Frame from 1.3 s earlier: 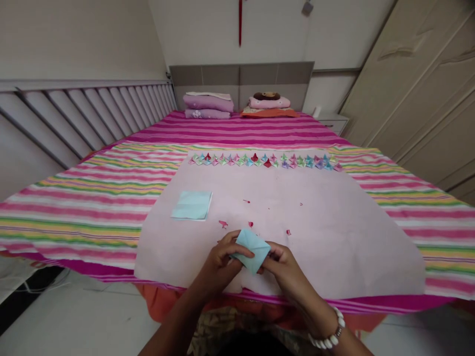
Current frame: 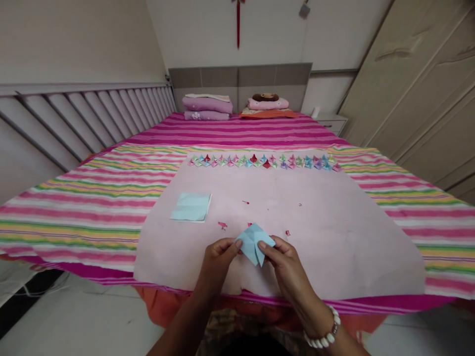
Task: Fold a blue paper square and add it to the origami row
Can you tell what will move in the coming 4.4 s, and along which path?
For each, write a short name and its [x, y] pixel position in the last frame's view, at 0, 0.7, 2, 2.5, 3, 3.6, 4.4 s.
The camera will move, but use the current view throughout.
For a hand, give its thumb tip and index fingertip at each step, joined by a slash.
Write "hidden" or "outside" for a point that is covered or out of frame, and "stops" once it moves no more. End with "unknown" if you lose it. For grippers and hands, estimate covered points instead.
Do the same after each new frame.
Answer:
folded light blue origami paper: [255, 243] [254, 244] [250, 245] [251, 253] [251, 257] [253, 242] [258, 253]
left hand: [242, 241]/[244, 250] [251, 248]/[240, 237] [246, 251]/[247, 239] [250, 253]/[253, 251] [247, 252]/[244, 254] [255, 247]/[254, 257] [252, 249]/[249, 263]
right hand: [260, 242]/[261, 250] [259, 243]/[266, 249] [257, 250]/[254, 240] [256, 250]/[255, 253] [255, 251]/[256, 255] [259, 241]/[261, 247] [261, 240]/[260, 250]

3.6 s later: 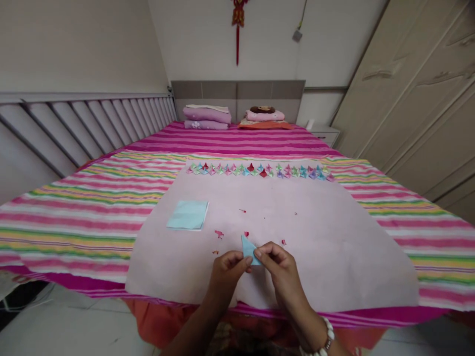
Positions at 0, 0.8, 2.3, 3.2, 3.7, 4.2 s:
folded light blue origami paper: [249, 251] [255, 263] [254, 264] [248, 257] [253, 256] [250, 260]
left hand: [252, 257]/[250, 267] [248, 259]/[245, 273] [249, 259]/[254, 251] [247, 252]/[246, 258] [249, 261]/[246, 268] [250, 263]/[243, 271]
right hand: [256, 251]/[258, 257] [258, 250]/[257, 260] [262, 258]/[253, 256] [248, 256]/[252, 263] [258, 248]/[260, 252] [253, 256]/[254, 256]

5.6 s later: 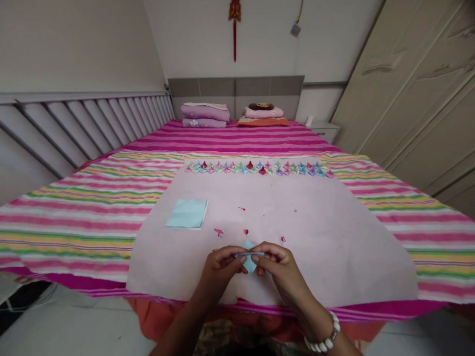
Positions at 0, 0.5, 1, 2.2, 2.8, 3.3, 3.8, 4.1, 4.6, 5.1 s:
left hand: [246, 256]/[250, 253] [246, 257]/[247, 258] [250, 258]/[248, 264] [248, 261]/[251, 261] [247, 258]/[250, 253] [237, 255]/[246, 255] [247, 257]/[242, 241] [245, 255]/[244, 264] [247, 258]/[248, 256] [246, 258]/[252, 259]
right hand: [253, 256]/[251, 253] [256, 256]/[251, 255] [250, 258]/[253, 238] [252, 259]/[254, 259] [250, 259]/[252, 255] [255, 261]/[253, 255] [250, 255]/[250, 256] [248, 258]/[253, 263] [251, 255]/[256, 261] [252, 252]/[255, 265]

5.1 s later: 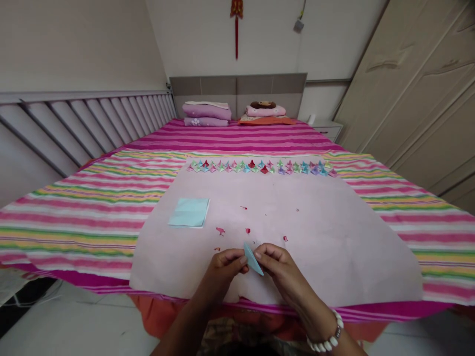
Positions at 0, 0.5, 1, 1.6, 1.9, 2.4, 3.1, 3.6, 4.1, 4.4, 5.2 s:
folded light blue origami paper: [253, 260] [253, 258] [251, 253] [254, 255] [251, 249] [249, 253] [246, 258] [248, 249] [250, 255] stops
left hand: [249, 257]/[254, 258] [247, 256]/[245, 250] [252, 258]/[253, 250] [248, 265]/[260, 259] [246, 253]/[249, 252] [249, 252]/[249, 252] [246, 247]/[244, 260] [246, 252]/[241, 246] [250, 258]/[246, 253] [251, 260]/[247, 256] [253, 261]/[247, 261]
right hand: [254, 251]/[257, 264] [254, 252]/[252, 258] [255, 256]/[249, 257] [256, 250]/[254, 250] [253, 249]/[249, 248] [246, 260]/[251, 262] [244, 262]/[251, 273] [247, 257]/[249, 259] [252, 257]/[253, 249] [249, 259]/[251, 254] [254, 262]/[254, 259]

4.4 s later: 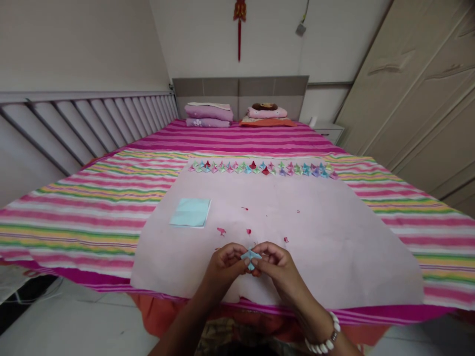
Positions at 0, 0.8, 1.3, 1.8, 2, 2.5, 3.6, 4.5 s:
folded light blue origami paper: [251, 258] [251, 255] [250, 253] [251, 254] [251, 254] [252, 253] [259, 277] [266, 283]
left hand: [252, 260]/[248, 256] [254, 261]/[248, 261] [252, 259]/[244, 247] [252, 256]/[253, 259] [244, 247]/[250, 258] [254, 257]/[251, 247] [260, 279]/[258, 274] [267, 280]/[263, 277]
right hand: [250, 259]/[252, 254] [255, 262]/[255, 259] [253, 257]/[254, 239] [253, 253]/[254, 248] [255, 254]/[256, 259] [257, 255]/[258, 260] [262, 278]/[263, 278] [271, 280]/[272, 278]

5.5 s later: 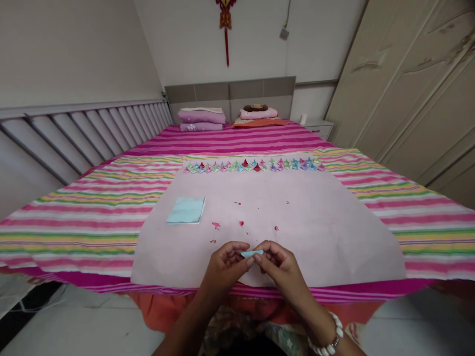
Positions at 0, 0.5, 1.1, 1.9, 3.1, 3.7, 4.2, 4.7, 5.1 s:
folded light blue origami paper: [252, 254] [251, 256] [252, 261] [250, 263] [249, 260] [255, 242] [249, 222] stops
left hand: [254, 259]/[250, 248] [251, 257]/[250, 253] [253, 259]/[250, 258] [252, 263]/[251, 264] [245, 253]/[239, 263] [249, 243]/[255, 241] [245, 223]/[250, 222] stops
right hand: [254, 255]/[256, 258] [257, 258]/[253, 253] [257, 258]/[253, 260] [256, 258]/[256, 266] [253, 251]/[257, 262] [256, 232]/[261, 244] [252, 221]/[251, 217] [248, 217]/[247, 219] [249, 218]/[248, 220]

